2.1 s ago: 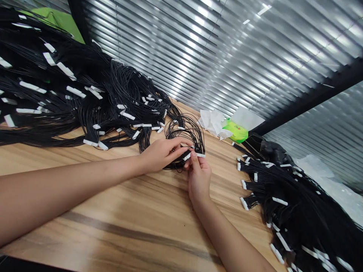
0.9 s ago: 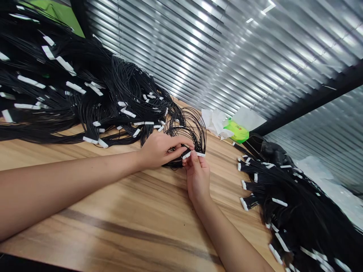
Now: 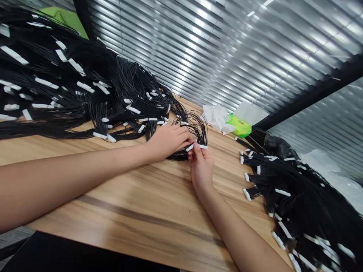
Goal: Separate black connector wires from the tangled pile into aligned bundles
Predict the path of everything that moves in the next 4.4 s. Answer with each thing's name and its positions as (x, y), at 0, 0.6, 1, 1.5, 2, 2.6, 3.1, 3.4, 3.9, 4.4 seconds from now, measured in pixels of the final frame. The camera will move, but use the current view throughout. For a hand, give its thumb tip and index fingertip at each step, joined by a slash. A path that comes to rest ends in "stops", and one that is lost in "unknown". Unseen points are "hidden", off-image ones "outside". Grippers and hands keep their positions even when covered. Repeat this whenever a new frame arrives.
left hand: (190, 143)/(188, 140) (191, 142)/(187, 141) (191, 142)/(186, 141) (195, 182)/(188, 174) (189, 137)/(196, 137) (190, 144)/(191, 141) (187, 141)/(191, 142) (188, 141)/(190, 141) (192, 147)/(185, 144) (192, 161)/(192, 161)

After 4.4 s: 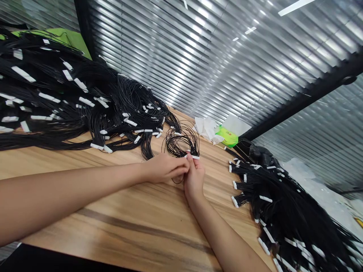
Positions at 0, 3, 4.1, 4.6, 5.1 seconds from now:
black wire bundle with white connectors: (183, 141) (163, 157) (143, 138) (174, 143) (174, 143)
left hand: (185, 170)/(185, 171) (176, 157)/(180, 150) (167, 138)/(175, 133) (175, 146)/(177, 141) (245, 195)/(236, 186)
right hand: (189, 154)/(185, 154) (129, 94)/(126, 102) (153, 147)/(153, 133) (170, 155)/(168, 144) (169, 169)/(169, 150)

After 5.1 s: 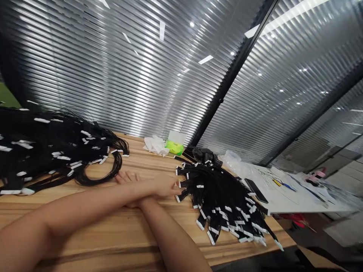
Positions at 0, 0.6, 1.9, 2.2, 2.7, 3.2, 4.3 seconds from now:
black wire bundle with white connectors: (186, 184) (176, 176) (161, 178) (156, 174) (155, 168) (155, 164) (202, 181)
left hand: (181, 193)/(178, 189) (166, 176)/(170, 174) (146, 184)/(150, 180) (144, 176)/(144, 172) (141, 167)/(140, 163) (134, 146)/(130, 149) (169, 218)/(181, 215)

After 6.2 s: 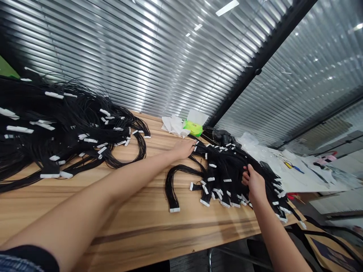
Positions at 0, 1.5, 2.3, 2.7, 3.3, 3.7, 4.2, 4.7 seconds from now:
black wire bundle with white connectors: (235, 159) (223, 124) (171, 150) (161, 139) (148, 152) (137, 145) (136, 149) (136, 149)
left hand: (194, 147)/(196, 143) (196, 122)/(192, 127) (158, 161)/(161, 164) (152, 155)/(160, 154) (147, 184)/(170, 165) (142, 165)/(155, 151) (150, 164)/(161, 155) (149, 166)/(163, 161)
right hand: (247, 161)/(245, 168) (214, 160)/(209, 156) (182, 163)/(180, 167) (164, 152)/(157, 154) (157, 161)/(149, 175) (152, 165)/(146, 167) (154, 161)/(146, 170) (153, 162)/(145, 173)

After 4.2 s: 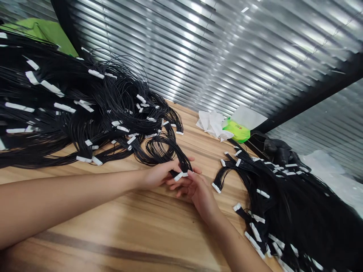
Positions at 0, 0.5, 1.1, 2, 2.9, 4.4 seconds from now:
black wire bundle with white connectors: (167, 147) (168, 147) (167, 147) (169, 148) (186, 147) (209, 143)
left hand: (181, 170)/(195, 159) (181, 173)/(198, 170) (177, 161)/(195, 168) (175, 169)/(198, 167) (182, 152)/(187, 159) (175, 140)/(174, 146)
right hand: (188, 168)/(175, 176) (187, 170)/(175, 181) (188, 171)/(173, 183) (186, 174)/(173, 185) (191, 171)/(183, 181) (208, 164)/(198, 171)

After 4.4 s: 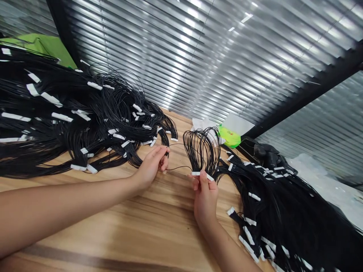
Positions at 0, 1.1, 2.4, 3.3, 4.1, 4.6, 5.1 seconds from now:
black wire bundle with white connectors: (202, 150) (194, 150) (191, 151) (190, 151) (198, 150) (195, 150) (193, 151)
left hand: (170, 147)/(170, 153) (182, 167)/(177, 171) (181, 172)/(178, 174) (175, 164)/(173, 168) (170, 152)/(171, 144) (176, 165)/(179, 167) (181, 167)/(178, 170)
right hand: (202, 170)/(193, 177) (193, 173)/(190, 187) (192, 173)/(190, 187) (191, 173)/(187, 186) (198, 173)/(194, 185) (196, 173)/(193, 188) (193, 172)/(188, 184)

